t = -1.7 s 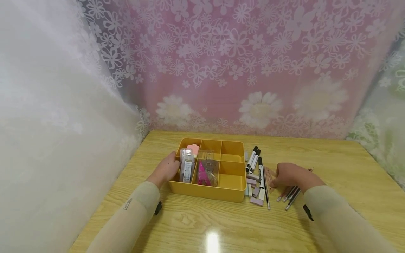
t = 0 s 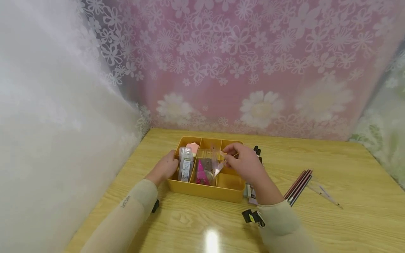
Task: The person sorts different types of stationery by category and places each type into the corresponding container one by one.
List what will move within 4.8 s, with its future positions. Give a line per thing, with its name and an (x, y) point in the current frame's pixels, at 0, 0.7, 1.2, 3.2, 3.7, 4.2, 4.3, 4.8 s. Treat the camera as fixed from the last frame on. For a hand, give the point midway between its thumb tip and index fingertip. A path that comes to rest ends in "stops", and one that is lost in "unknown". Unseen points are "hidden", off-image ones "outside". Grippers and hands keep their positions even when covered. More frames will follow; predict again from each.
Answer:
transparent pink set square: (218, 161) (209, 172) stops
clear set square: (320, 191) (320, 191) (320, 191) hidden hidden (329, 156) (320, 152) (274, 154)
right hand: (228, 155) (221, 162) (236, 156) unknown

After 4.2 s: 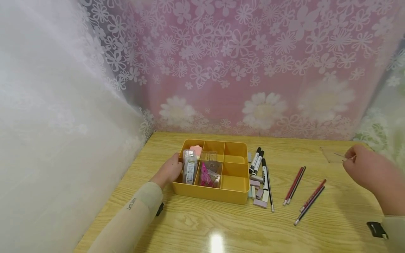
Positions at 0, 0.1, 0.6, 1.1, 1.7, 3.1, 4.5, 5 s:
clear set square: (333, 156) (324, 152) (277, 155) (230, 160) (214, 171) (213, 177) stops
dark blue striped pencil: (309, 205) (309, 205) (309, 205) (309, 205) (309, 205) (309, 205) (319, 212) (324, 210)
right hand: (350, 159) (344, 156) (286, 148) (238, 151) (221, 162) (299, 166) (327, 197) (327, 196)

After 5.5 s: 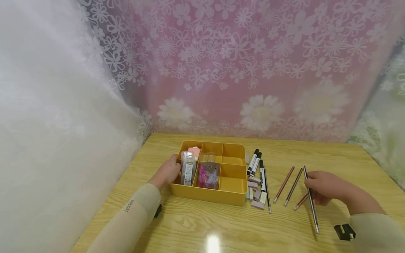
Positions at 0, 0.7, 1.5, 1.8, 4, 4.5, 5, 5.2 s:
dark blue striped pencil: (311, 200) (243, 134) (208, 143) (205, 145) stops
red striped pencil: (284, 184) (284, 184) (284, 184) (284, 184) (284, 181) (272, 162) (252, 132) (238, 130)
right hand: (309, 185) (246, 125) (212, 139) (212, 138) (288, 170) (272, 152) (255, 126) (243, 124)

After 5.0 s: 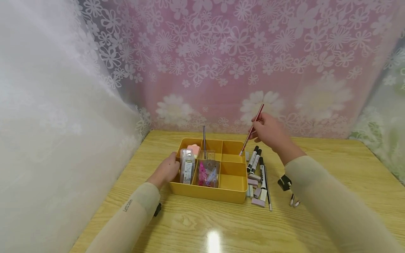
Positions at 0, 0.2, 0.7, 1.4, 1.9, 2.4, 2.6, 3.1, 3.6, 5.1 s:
red striped pencil: (252, 129) (237, 127) (217, 134) (210, 143) stops
black striped pencil: (292, 200) (292, 200) (292, 200) (292, 200) (292, 200) (292, 200) (292, 200) (296, 187) (293, 173) (221, 140)
right hand: (255, 123) (243, 121) (221, 130) (225, 133) (255, 141) (291, 163) (301, 170) (302, 179) (294, 166) (228, 130)

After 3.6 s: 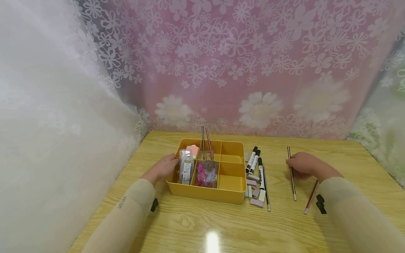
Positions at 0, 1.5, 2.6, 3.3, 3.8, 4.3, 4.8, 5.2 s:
black striped pencil: (292, 174) (219, 140) (210, 144) stops
black pencil: (266, 189) (266, 189) (266, 189) (266, 189) (272, 190) (276, 187) (277, 175) (253, 152)
right hand: (292, 167) (227, 130) (265, 156) (273, 179) (273, 181) (276, 180) (276, 166) (258, 146)

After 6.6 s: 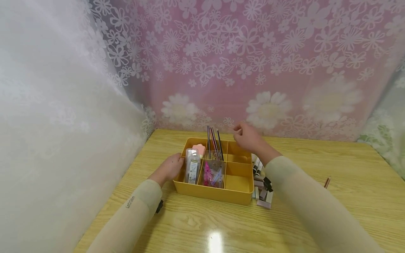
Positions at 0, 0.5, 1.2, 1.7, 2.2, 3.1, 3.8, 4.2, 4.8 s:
red striped pencil: (327, 183) (327, 183) (327, 183) (319, 199) (326, 200) (262, 146) (227, 130) (221, 137) (213, 143)
right hand: (238, 132) (266, 141) (317, 171) (327, 187) (323, 186) (265, 136) (231, 123) (224, 128) (235, 130)

